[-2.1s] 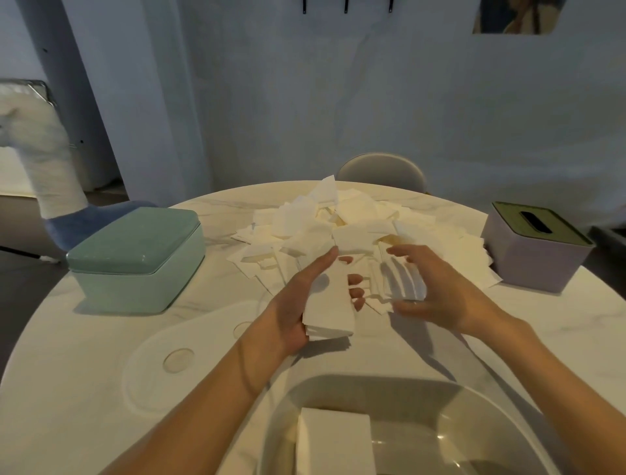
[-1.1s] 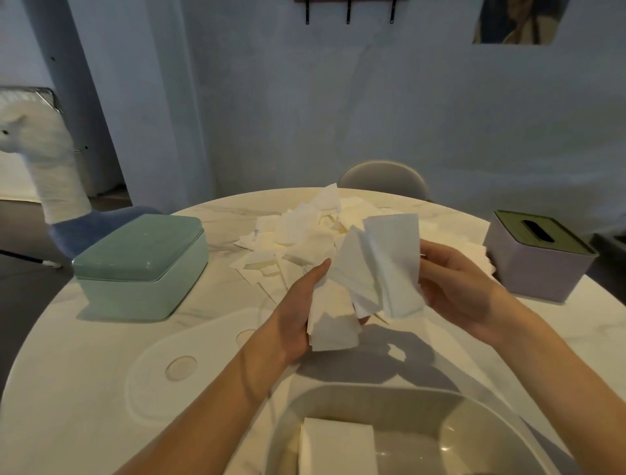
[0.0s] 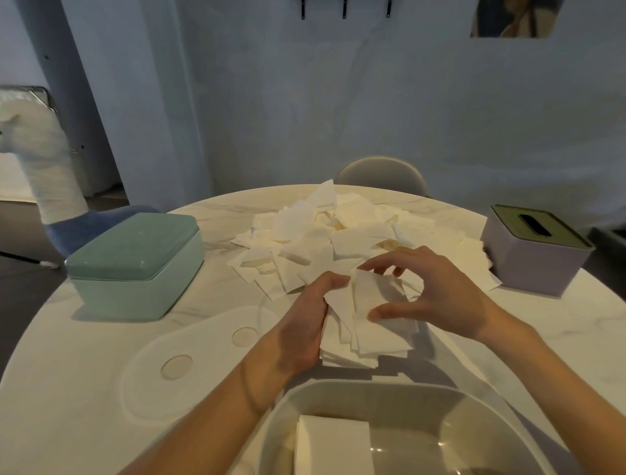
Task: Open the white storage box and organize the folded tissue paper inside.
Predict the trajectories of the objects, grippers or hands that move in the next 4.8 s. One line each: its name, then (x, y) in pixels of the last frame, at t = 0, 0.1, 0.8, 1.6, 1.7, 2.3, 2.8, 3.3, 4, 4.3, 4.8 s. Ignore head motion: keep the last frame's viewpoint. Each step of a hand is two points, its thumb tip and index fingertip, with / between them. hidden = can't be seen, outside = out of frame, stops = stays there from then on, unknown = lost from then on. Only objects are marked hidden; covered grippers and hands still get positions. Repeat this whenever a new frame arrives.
stack of folded white tissues: (342, 333) (344, 331) (341, 315) (338, 298) (335, 311) (335, 311) (358, 332) (363, 341) (349, 326) (332, 317) (360, 327)
small bunch of loose white tissues: (378, 313) (377, 311) (362, 279) (391, 258) (374, 287) (375, 293) (373, 296) (388, 283) (361, 291) (373, 309) (361, 322)
left hand: (344, 280)/(371, 279) (345, 280)/(375, 278) (352, 270)/(358, 266) (341, 271)/(343, 256) (352, 269)/(356, 263) (336, 272)/(356, 277) (365, 291)/(369, 271) (377, 304)/(379, 283) (319, 259)/(352, 265) (323, 255)/(354, 265) (364, 266)/(385, 287)
right hand: (367, 310)/(360, 272) (367, 305)/(364, 274) (365, 291)/(381, 275) (408, 246)/(391, 251) (386, 263)/(370, 261) (379, 266)/(368, 265) (382, 257)/(386, 254) (423, 230)/(419, 230) (376, 271)/(382, 268) (387, 270)/(374, 262) (377, 291)/(374, 266)

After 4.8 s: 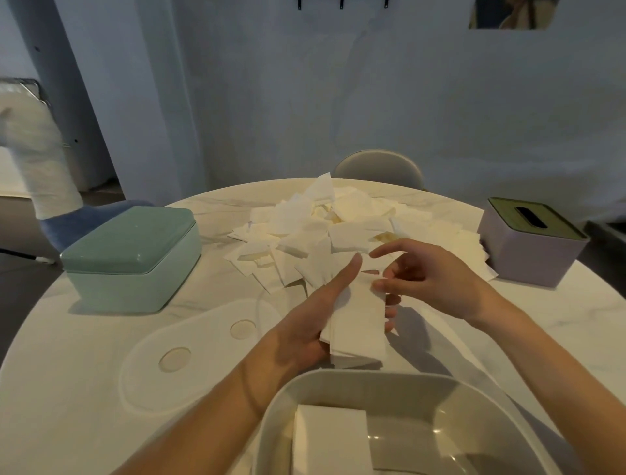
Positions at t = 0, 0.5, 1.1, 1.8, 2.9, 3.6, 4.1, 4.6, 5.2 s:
stack of folded white tissues: (357, 318) (359, 290) (368, 305) (364, 310) (387, 291) (428, 437) (429, 447) stops
handful of folded white tissues: hidden hidden hidden hidden hidden hidden (348, 280) (348, 280) (362, 219)
left hand: (361, 259)/(383, 279) (361, 298)/(344, 276) (351, 258)/(351, 261) (341, 263)/(352, 260) (389, 284)/(372, 273) outside/(403, 435) (416, 419)/(394, 376) (300, 245)/(300, 249) (288, 222)/(290, 239)
right hand: (374, 283)/(371, 258) (376, 291)/(363, 269) (367, 310)/(378, 255) (373, 311)/(369, 269) (432, 282)/(411, 264) (425, 421)/(438, 384) (399, 356)/(416, 330) (340, 294)/(329, 253) (376, 213)/(369, 216)

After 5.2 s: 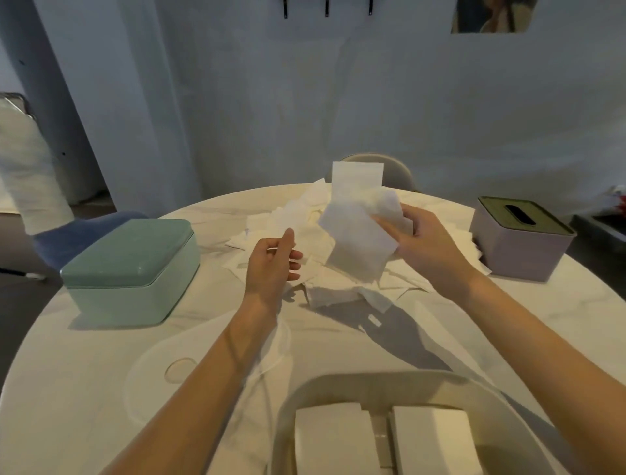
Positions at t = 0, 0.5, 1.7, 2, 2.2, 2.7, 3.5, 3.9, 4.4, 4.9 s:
handful of folded white tissues: (360, 223) (353, 301) (360, 281) (335, 282) (355, 301) (356, 307) (348, 295) (346, 307) (346, 304) (346, 290)
left hand: (287, 229)/(289, 245) (324, 256)/(353, 249) (309, 246)/(303, 246) (335, 253)/(328, 250) (332, 251)/(346, 255) (331, 258)/(364, 265) (327, 252)/(359, 265) (323, 247)/(366, 268) (377, 296)/(376, 281) (323, 263)/(346, 263)
right hand: (373, 217)/(366, 220) (356, 283)/(358, 271) (403, 258)/(394, 262) (374, 258)/(365, 256) (365, 273)/(364, 267) (364, 265)/(368, 275) (377, 255)/(374, 262) (362, 278)/(367, 287) (377, 248)/(369, 263) (375, 266)/(363, 249)

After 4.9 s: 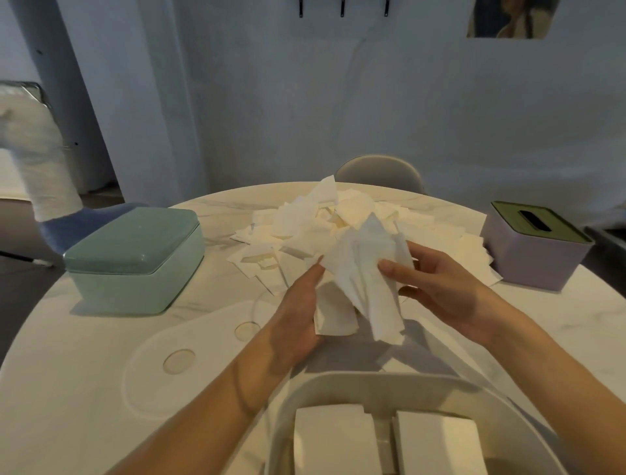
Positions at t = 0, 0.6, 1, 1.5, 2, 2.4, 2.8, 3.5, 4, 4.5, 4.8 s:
handful of folded white tissues: (352, 289) (359, 302) (333, 295) (349, 325) (344, 322) (345, 327) (343, 314) (356, 314) (357, 315) (346, 306) (332, 306)
left hand: (330, 260)/(353, 261) (329, 255)/(360, 259) (308, 245)/(349, 257) (338, 249)/(381, 278) (345, 250)/(385, 287) (346, 251)/(382, 275) (375, 292)/(374, 270) (341, 255)/(366, 267) (353, 267)/(379, 279) (337, 248)/(355, 257) (311, 247)/(359, 257)
right hand: (384, 264)/(372, 247) (368, 274)/(374, 263) (401, 241)/(394, 239) (356, 289)/(351, 268) (370, 269)/(369, 266) (357, 283)/(356, 271) (371, 255)/(373, 257) (362, 289)/(368, 268) (368, 288)/(367, 278) (369, 296)/(377, 281) (398, 257)/(380, 252)

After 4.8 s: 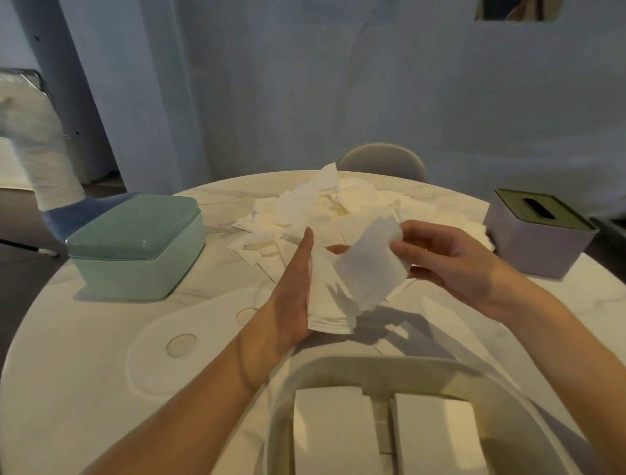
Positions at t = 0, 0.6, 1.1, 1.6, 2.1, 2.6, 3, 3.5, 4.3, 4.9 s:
handful of folded white tissues: (333, 292) (331, 296) (332, 296) (344, 304) (331, 299) (330, 299) (339, 305) (349, 323) (356, 316) (349, 306)
crumpled bunch of white tissues: hidden (406, 261) (406, 261) (406, 261) (404, 263) (408, 254) (379, 259) (361, 273) (399, 231) (352, 262)
left hand: (312, 234)/(359, 244) (343, 249)/(347, 261) (333, 242)/(352, 264) (352, 259)/(375, 282) (347, 257)/(358, 264) (352, 256)/(355, 264) (344, 254)/(361, 264) (357, 250)/(390, 273) (376, 255)/(405, 290) (351, 253)/(379, 269)
right hand: (399, 243)/(380, 238) (403, 354)/(373, 314) (388, 282)/(374, 277) (410, 283)/(415, 248) (426, 257)/(409, 244) (424, 224)/(411, 225) (390, 241)/(378, 237) (365, 247)/(363, 236) (417, 211)/(412, 203) (373, 248)/(369, 245)

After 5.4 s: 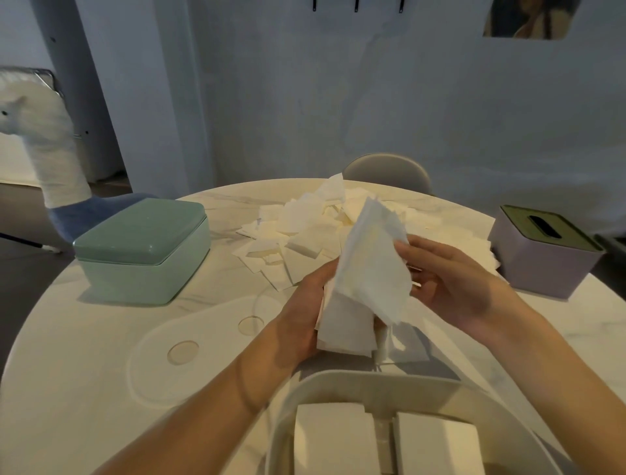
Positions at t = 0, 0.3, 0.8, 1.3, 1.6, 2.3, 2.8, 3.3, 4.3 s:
handful of folded white tissues: (346, 318) (353, 311) (344, 305) (326, 294) (334, 302) (354, 324) (344, 318) (351, 318) (366, 304)
crumpled bunch of white tissues: (375, 262) (370, 298) (346, 298) hidden hidden hidden hidden hidden hidden
left hand: (368, 258)/(382, 285) (346, 247)/(369, 253) (359, 269)/(369, 261) (337, 254)/(343, 242) (340, 246)/(364, 243) (388, 302)/(397, 312) (366, 260)/(384, 276) (353, 241)/(394, 275) (338, 257)/(346, 257)
right hand: (399, 246)/(379, 242) (378, 269)/(381, 262) (385, 264)/(385, 262) (367, 349)/(367, 326) (373, 290)/(368, 281) (385, 261)/(379, 263) (406, 246)/(385, 243) (356, 308)/(353, 273) (355, 306)/(379, 246)

